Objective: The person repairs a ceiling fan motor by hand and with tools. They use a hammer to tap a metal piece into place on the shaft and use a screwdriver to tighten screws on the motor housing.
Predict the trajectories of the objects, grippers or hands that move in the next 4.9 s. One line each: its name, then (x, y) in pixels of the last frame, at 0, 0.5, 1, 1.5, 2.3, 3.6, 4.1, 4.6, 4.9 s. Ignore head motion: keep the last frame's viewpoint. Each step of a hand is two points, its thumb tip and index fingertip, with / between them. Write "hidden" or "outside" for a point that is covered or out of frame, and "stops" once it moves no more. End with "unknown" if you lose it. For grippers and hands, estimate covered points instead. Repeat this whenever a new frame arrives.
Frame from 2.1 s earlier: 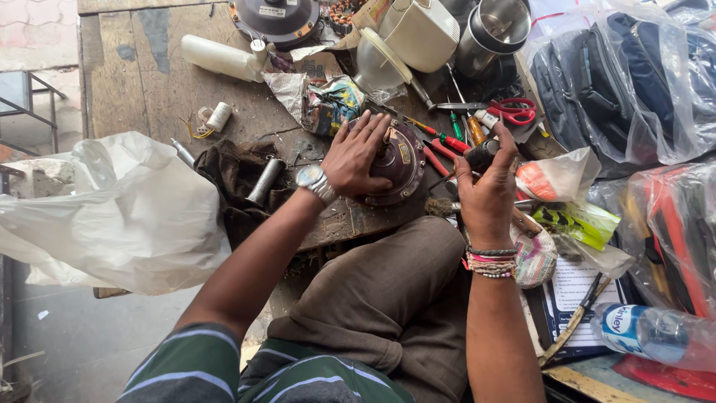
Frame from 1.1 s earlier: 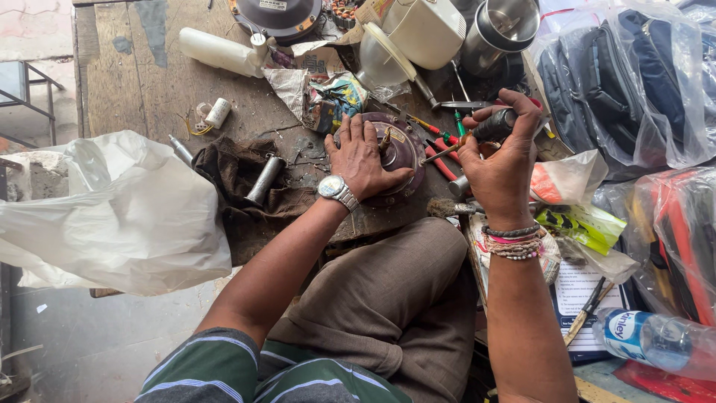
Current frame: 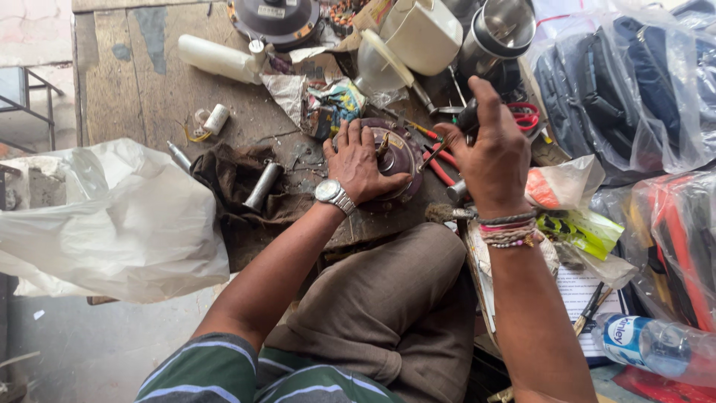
left hand: (409, 180)/(365, 126) (408, 181)/(366, 126) (408, 182)/(363, 126) (408, 181)/(364, 125) (408, 181)/(364, 126) (391, 195)/(351, 142) (400, 183)/(369, 125) stops
right hand: (436, 126)/(477, 77) (452, 130)/(482, 87) (444, 134)/(459, 81) (444, 128)/(480, 86) (450, 136)/(461, 88) (454, 126)/(488, 80) (460, 135)/(494, 90) (456, 134)/(488, 90) (458, 135)/(495, 91)

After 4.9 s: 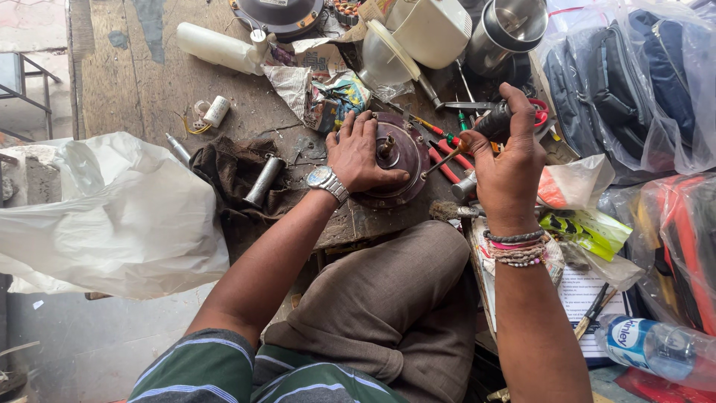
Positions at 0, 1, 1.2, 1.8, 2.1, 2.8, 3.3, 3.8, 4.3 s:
black and orange handled screwdriver: (470, 140) (466, 141) (462, 144) stops
right hand: (463, 131)/(503, 87) (461, 140)/(485, 95) (460, 148)/(478, 105) (481, 111)/(463, 115) (485, 107)/(469, 113) (497, 108)/(484, 116) (512, 94)/(478, 108) (509, 104)/(486, 116) (486, 123)/(459, 120)

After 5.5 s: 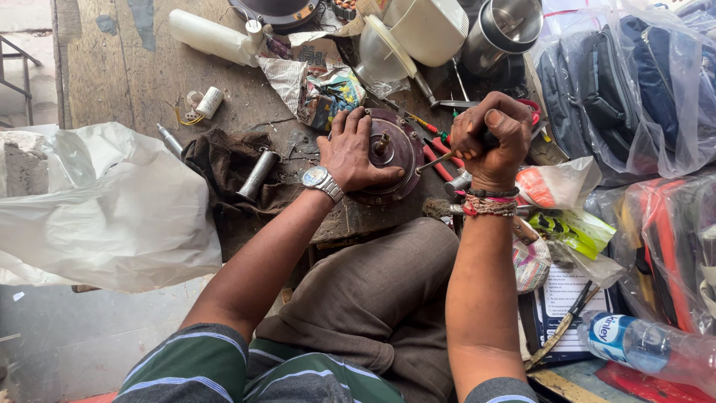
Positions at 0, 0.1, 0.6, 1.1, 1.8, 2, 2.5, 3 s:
black and orange handled screwdriver: (461, 148) (460, 147) (459, 145) (458, 144) (481, 150) (481, 159) (465, 142) (457, 133)
left hand: (398, 178)/(366, 116) (398, 178)/(366, 116) (399, 178)/(367, 115) (398, 178)/(367, 116) (392, 186)/(351, 118) (378, 199)/(346, 137) (388, 193)/(366, 119) (389, 193)/(368, 118)
right hand: (495, 113)/(477, 129) (493, 111)/(476, 127) (487, 110)/(471, 126) (484, 114)/(472, 130) (535, 110)/(512, 135) (550, 120)/(522, 142) (510, 98)/(496, 120) (505, 93)/(486, 89)

